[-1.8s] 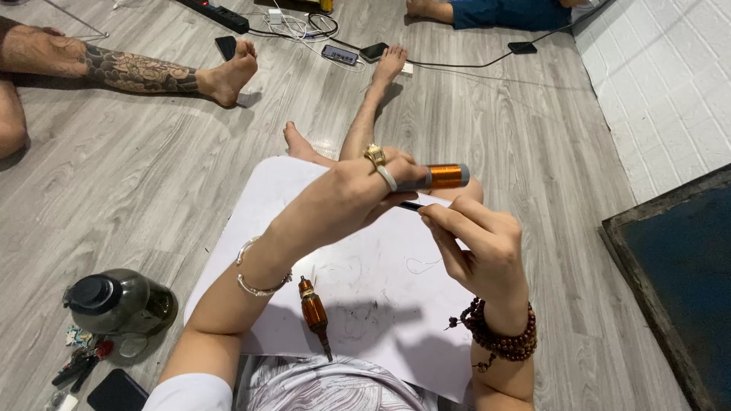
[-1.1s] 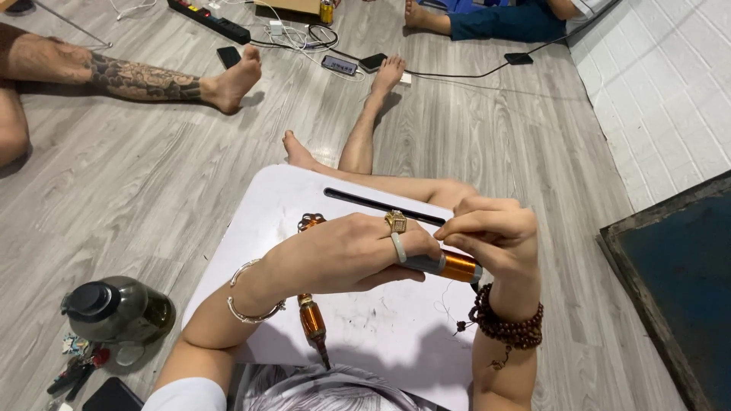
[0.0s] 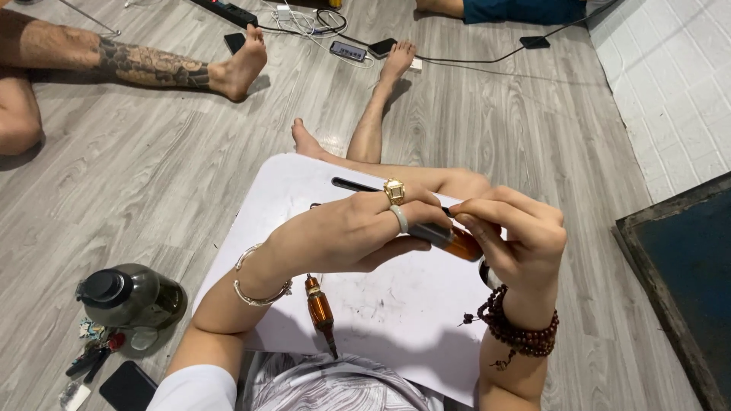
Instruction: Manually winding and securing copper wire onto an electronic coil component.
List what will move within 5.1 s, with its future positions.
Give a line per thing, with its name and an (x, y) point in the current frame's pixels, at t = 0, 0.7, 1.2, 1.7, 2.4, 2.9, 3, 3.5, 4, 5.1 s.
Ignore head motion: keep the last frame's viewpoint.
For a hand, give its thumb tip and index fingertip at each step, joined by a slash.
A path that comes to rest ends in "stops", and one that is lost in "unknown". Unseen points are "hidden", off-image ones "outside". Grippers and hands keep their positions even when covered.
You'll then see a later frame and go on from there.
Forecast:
gray tube wound with copper wire: (444, 236) (446, 241) (440, 222) (428, 206) (398, 134) (357, 80) (353, 75) (353, 73) (412, 187) (434, 231)
left hand: (423, 243)/(445, 220) (421, 257)/(437, 233) (418, 235)/(426, 211) (407, 224)/(410, 194) (392, 170)/(367, 143) (355, 97)/(352, 63) (347, 91)/(346, 52) (344, 97)/(351, 46) (398, 190)/(431, 157) (430, 249)/(457, 210)
right hand: (460, 209)/(457, 219) (437, 207)/(441, 209) (430, 183)/(438, 186) (428, 175)/(434, 179) (420, 174)/(418, 177) (417, 188)/(416, 190) (416, 188)/(416, 188) (423, 207)/(425, 208) (435, 209)/(424, 171) (454, 200)/(446, 194)

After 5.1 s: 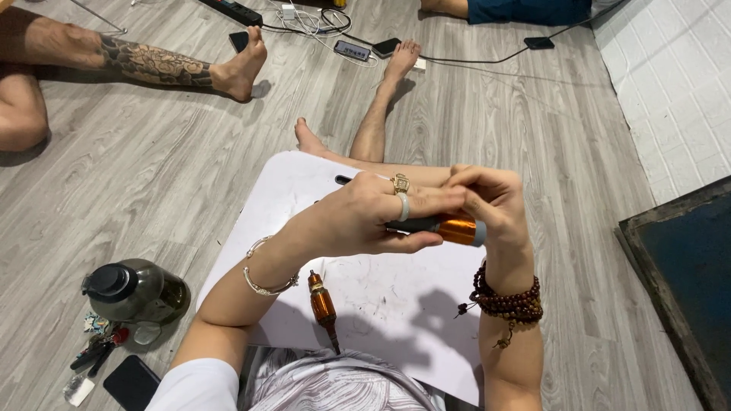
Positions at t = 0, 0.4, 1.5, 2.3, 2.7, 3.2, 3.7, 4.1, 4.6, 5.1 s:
gray tube wound with copper wire: (436, 227) (423, 168) (435, 222) (420, 167) (421, 208) (427, 243) (425, 249) (425, 195) (421, 192) (430, 244)
left hand: (431, 245)/(459, 205) (423, 177)/(436, 146) (447, 228)/(456, 163) (417, 181)/(427, 144) (407, 189)/(437, 167) (419, 231)/(447, 196) (400, 232)/(435, 204) (397, 171)/(415, 154) (416, 170)/(432, 147) (418, 212)/(447, 189)
right hand: (456, 197)/(448, 191) (481, 207)/(479, 211) (425, 217)/(417, 213) (412, 210)/(411, 204) (434, 207)/(436, 199) (443, 214)/(448, 204) (428, 219)/(425, 209) (405, 202)/(402, 206) (435, 202)/(426, 206) (431, 203)/(432, 209)

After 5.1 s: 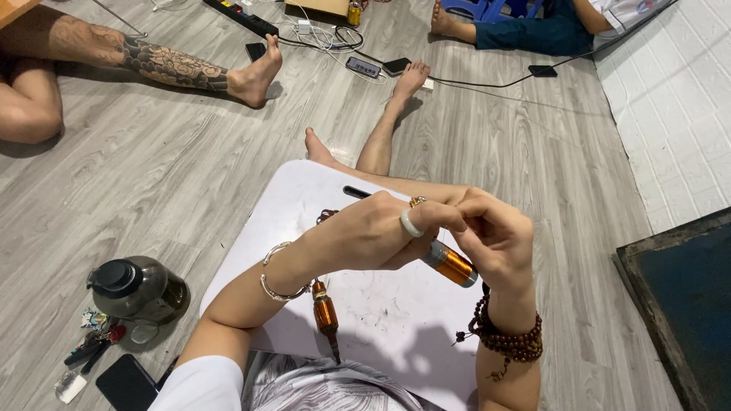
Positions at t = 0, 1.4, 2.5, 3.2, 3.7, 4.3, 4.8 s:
gray tube wound with copper wire: (443, 260) (414, 195) (428, 206) (430, 196) (430, 216) (429, 250) (429, 253)
left hand: (432, 228)/(462, 208) (376, 167)/(400, 153) (434, 184)/(432, 180) (416, 158)/(427, 147) (428, 202)/(446, 176) (451, 225)/(468, 206) (445, 230)/(452, 210)
right hand: (444, 220)/(444, 225) (398, 216)/(393, 219) (451, 265)/(447, 264) (389, 248)/(381, 230) (426, 274)/(432, 271) (447, 206)/(453, 202) (434, 199)/(456, 192)

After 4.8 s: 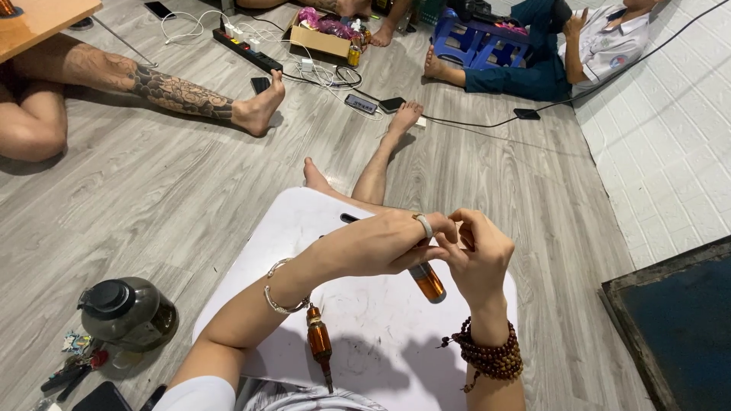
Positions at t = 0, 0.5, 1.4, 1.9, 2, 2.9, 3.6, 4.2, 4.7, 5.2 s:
gray tube wound with copper wire: (424, 275) (416, 284) (428, 252) (433, 245) (433, 245) (427, 249) (426, 267) (433, 278) (446, 277) (434, 194)
left hand: (439, 254)/(446, 236) (432, 252)/(444, 245) (428, 233)/(418, 233) (430, 256)/(437, 236) (427, 256)/(435, 235) (424, 263)/(422, 245) (421, 278)/(417, 258) (423, 288)/(422, 265) (433, 298)/(451, 262) (434, 210)/(443, 181)
right hand: (429, 225)/(449, 219) (436, 217)/(446, 219) (414, 259)/(434, 235) (427, 254)/(443, 230) (424, 255)/(443, 232) (423, 264)/(438, 238) (460, 252)/(447, 234) (431, 249)/(423, 246) (429, 253)/(429, 257) (427, 248)/(420, 243)

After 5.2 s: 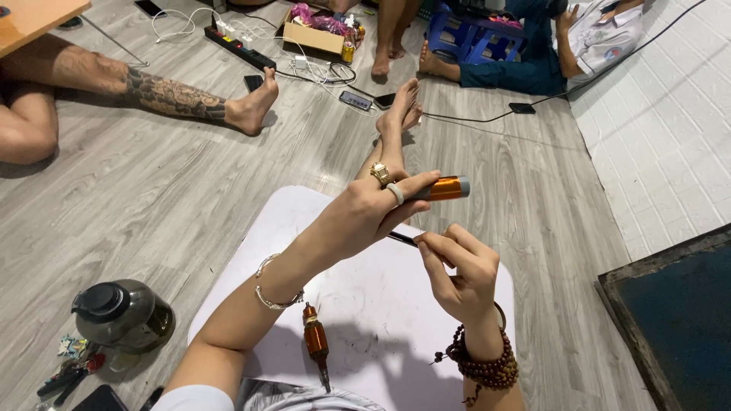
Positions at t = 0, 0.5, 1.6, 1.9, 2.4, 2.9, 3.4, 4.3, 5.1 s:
gray tube wound with copper wire: (428, 190) (421, 212) (428, 277) (435, 277) (437, 264) (423, 247) (423, 264) (433, 266) (437, 264)
left hand: (428, 206)/(437, 177) (424, 225)/(407, 217) (426, 285)/(439, 240) (431, 287)/(438, 241) (429, 277)/(434, 236) (419, 260)/(421, 240) (419, 272)/(409, 256) (430, 279)/(435, 252) (427, 274)/(437, 251)
right hand: (422, 245)/(416, 239) (450, 222)/(447, 229) (460, 224)/(453, 222) (466, 221)/(460, 220) (486, 219)/(476, 220) (449, 225)/(440, 223) (434, 243)/(410, 233) (439, 247)/(437, 253) (435, 247)/(435, 254)

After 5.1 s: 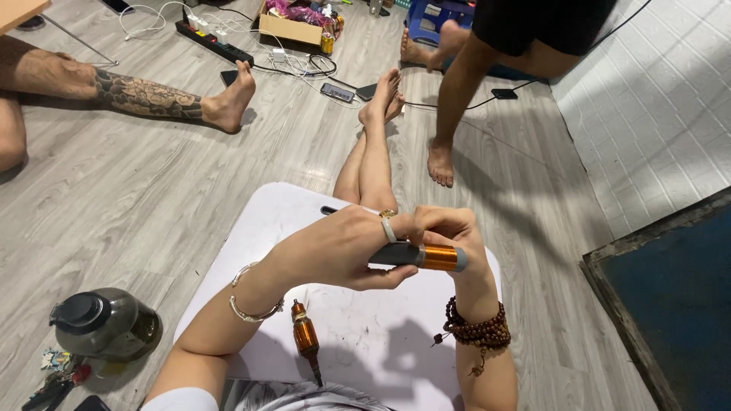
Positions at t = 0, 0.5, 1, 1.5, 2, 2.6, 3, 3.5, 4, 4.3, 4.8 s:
gray tube wound with copper wire: (419, 256) (412, 227) (414, 241) (418, 252) (424, 248) (412, 218) (400, 215) (398, 192) (407, 188) (408, 194) (396, 192)
left hand: (410, 266)/(419, 242) (403, 234)/(426, 211) (408, 254)/(420, 232) (409, 261)/(431, 237) (420, 264)/(413, 241) (400, 238)/(435, 196) (395, 235)/(434, 190) (388, 205)/(412, 173) (412, 192)/(437, 158) (411, 203)/(437, 158) (395, 214)/(433, 162)
right hand: (418, 238)/(419, 245) (415, 228)/(413, 233) (422, 240)/(401, 224) (413, 211)/(409, 217) (421, 212)/(416, 217) (420, 216)/(417, 233) (408, 225)/(404, 222) (408, 224)/(400, 217) (411, 233)/(405, 229) (409, 238)/(403, 233) (403, 243)/(398, 235)

